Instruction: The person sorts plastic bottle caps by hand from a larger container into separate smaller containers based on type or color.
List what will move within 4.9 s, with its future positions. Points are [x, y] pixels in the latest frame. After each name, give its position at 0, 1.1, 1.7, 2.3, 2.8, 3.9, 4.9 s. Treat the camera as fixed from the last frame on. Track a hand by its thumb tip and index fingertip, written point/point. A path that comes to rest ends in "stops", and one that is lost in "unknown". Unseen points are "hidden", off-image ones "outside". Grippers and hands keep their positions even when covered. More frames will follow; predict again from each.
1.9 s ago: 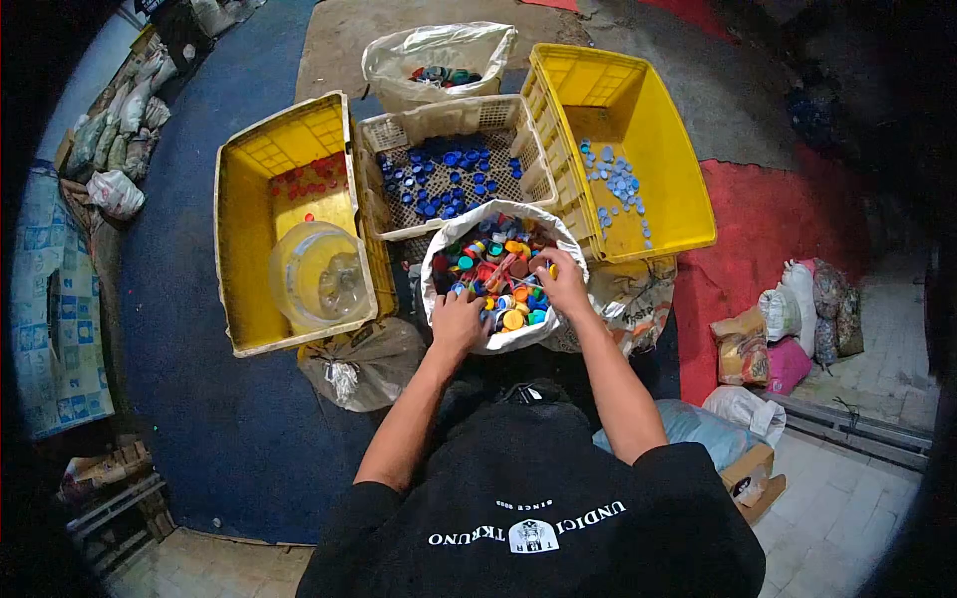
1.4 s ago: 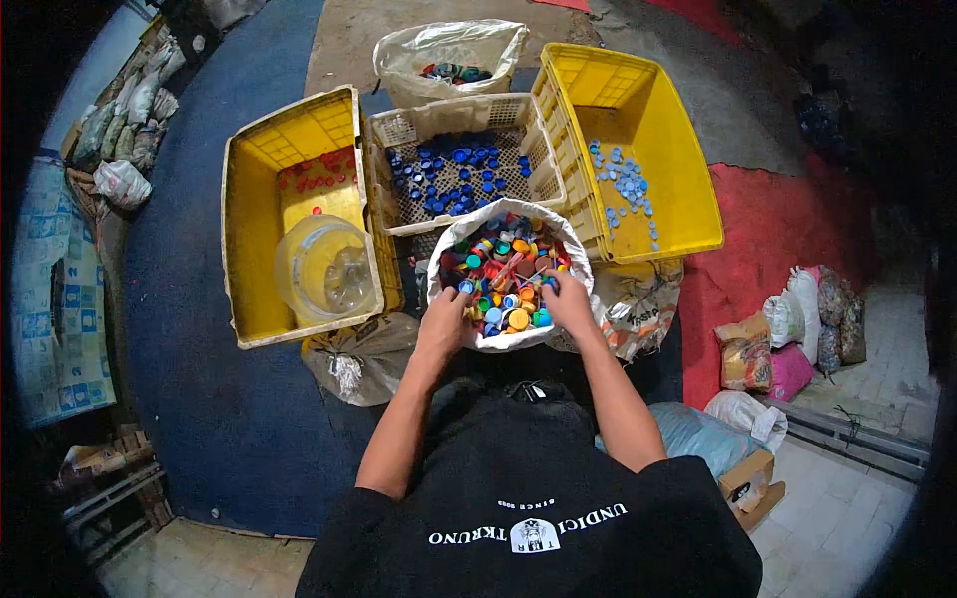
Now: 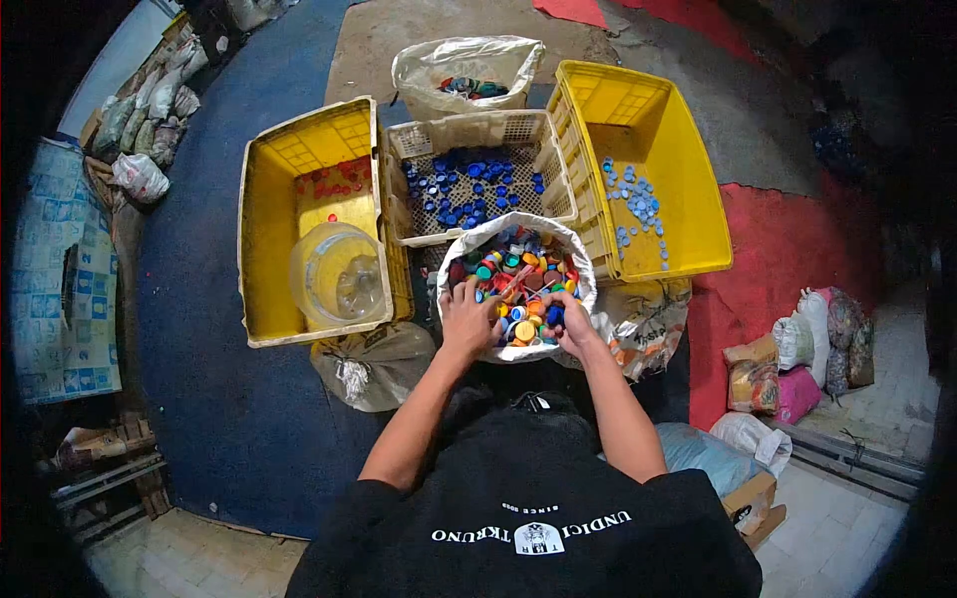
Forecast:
handful of dark blue caps: [553, 315] [519, 324] hidden hidden hidden hidden hidden
left hand: [499, 322]/[499, 298] [503, 318]/[504, 311] [454, 238]/[450, 226] [508, 380]/[506, 361] [506, 332]/[499, 324] [525, 320]/[517, 307] [486, 306]/[490, 312]
right hand: [555, 294]/[545, 302] [526, 303]/[511, 307] [543, 223]/[542, 216] [522, 332]/[525, 308] [537, 302]/[551, 285] [540, 313]/[542, 291] [538, 309]/[538, 300]

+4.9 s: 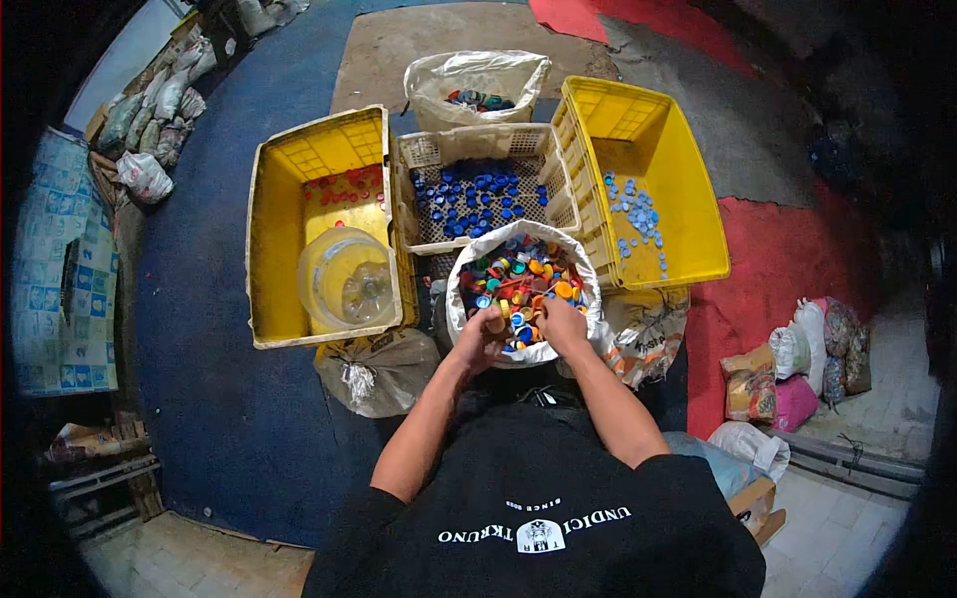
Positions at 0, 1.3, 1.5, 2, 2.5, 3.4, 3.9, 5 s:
handful of gold caps: hidden [502, 328] [453, 303] hidden hidden hidden hidden hidden
left hand: [498, 309]/[501, 315] [456, 315]/[484, 317] [401, 292]/[432, 292] [380, 283]/[388, 273] [497, 307]/[494, 299] [507, 313]/[509, 301] [519, 297]/[523, 284] [503, 297]/[520, 302]
right hand: [545, 314]/[545, 306] [517, 300]/[496, 306] [456, 272]/[441, 283] [455, 248]/[446, 251] [553, 318]/[558, 309] [548, 300]/[555, 295] [560, 308]/[563, 307] [543, 299]/[542, 294]

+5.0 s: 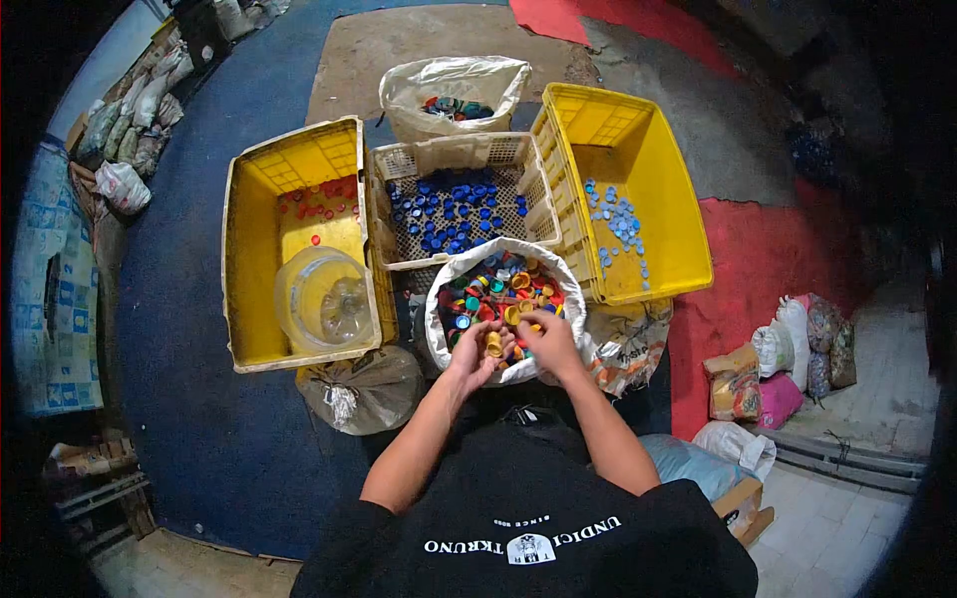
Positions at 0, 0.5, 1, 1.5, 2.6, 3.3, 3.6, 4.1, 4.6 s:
handful of gold caps: [493, 344] [468, 351] [477, 349] [407, 343] hidden hidden hidden hidden hidden
left hand: [483, 320]/[500, 324] [448, 327]/[476, 326] [458, 325]/[484, 325] [377, 323]/[409, 323] [452, 320]/[457, 317] [535, 303]/[530, 294] [547, 291]/[527, 284] [548, 295]/[537, 281] [507, 309]/[524, 308]
right hand: [525, 323]/[523, 317] [552, 290]/[553, 293] [495, 353]/[490, 329] [415, 344]/[414, 328] [553, 301]/[549, 293] [541, 299]/[542, 294] [548, 293]/[547, 292] [560, 293]/[561, 294] [537, 337]/[542, 318]

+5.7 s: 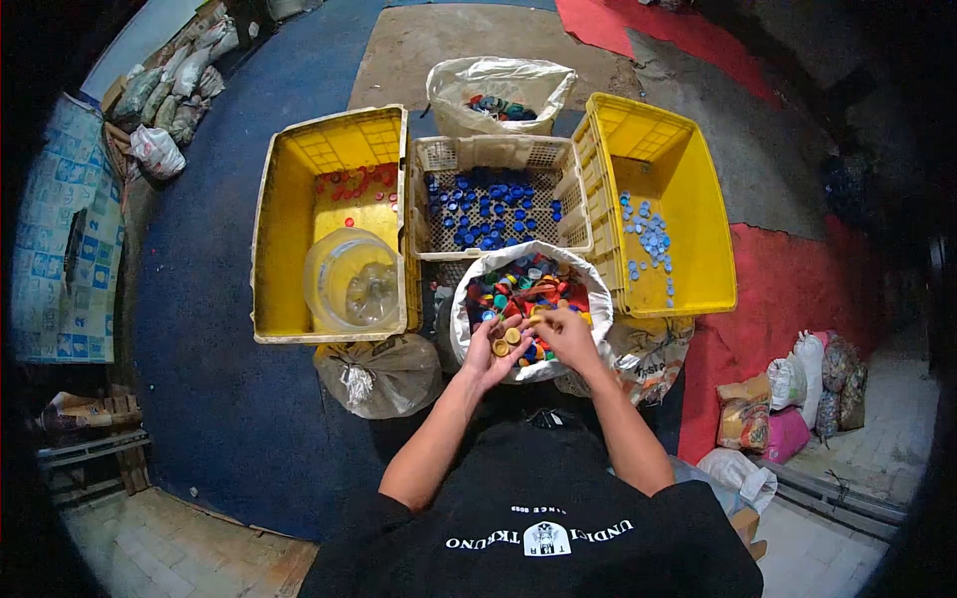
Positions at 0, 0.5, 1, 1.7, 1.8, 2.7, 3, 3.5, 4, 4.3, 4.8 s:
handful of gold caps: [507, 341] [435, 311] hidden hidden hidden hidden hidden hidden hidden hidden hidden
handful of gold caps: hidden hidden hidden hidden hidden [490, 361] [464, 366] [460, 371] hidden hidden hidden
left hand: [497, 318]/[520, 317] [421, 291]/[442, 288] [394, 281]/[406, 275] [482, 323]/[485, 320] [480, 331]/[483, 327] [486, 327]/[505, 331] [450, 337]/[471, 334] [445, 341]/[466, 340] [472, 344]/[478, 352] [477, 403]/[489, 378] [482, 396]/[486, 377]
right hand: [536, 328]/[540, 317] [445, 316]/[449, 307] [457, 311]/[460, 297] [565, 307]/[573, 301] [562, 307]/[572, 300] [553, 322]/[552, 312] [579, 310]/[581, 308] [576, 312]/[578, 307] [523, 369]/[522, 365] [520, 395]/[524, 397] [526, 367]/[526, 360]

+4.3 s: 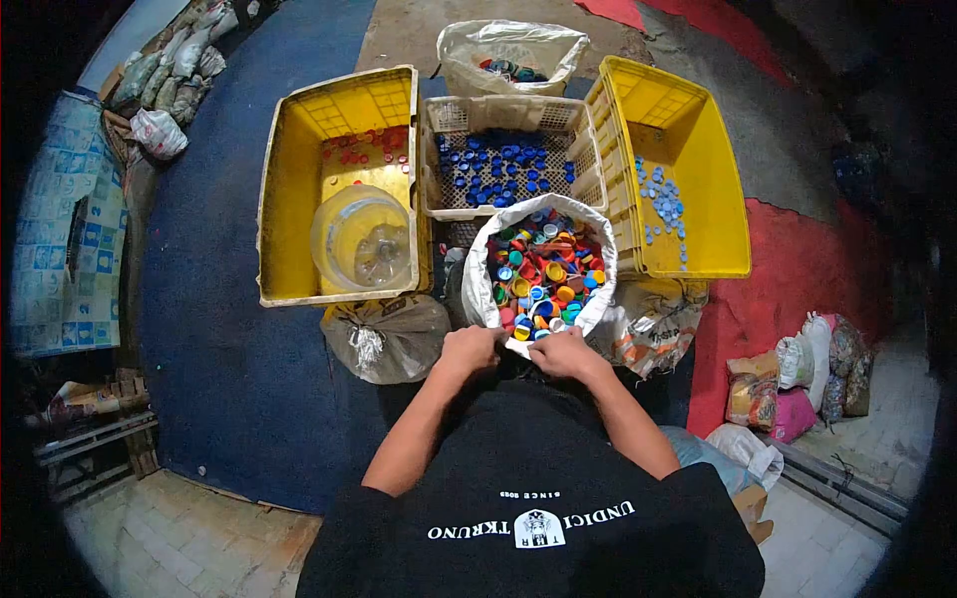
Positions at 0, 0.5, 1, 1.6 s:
handful of gold caps: hidden hidden [485, 317] [387, 229]
left hand: [492, 360]/[505, 334] [498, 353]/[502, 333] [470, 283]/[500, 288] [352, 214]/[383, 204]
right hand: [536, 352]/[540, 355] [542, 324]/[542, 317] [517, 314]/[516, 308] [387, 238]/[386, 210]

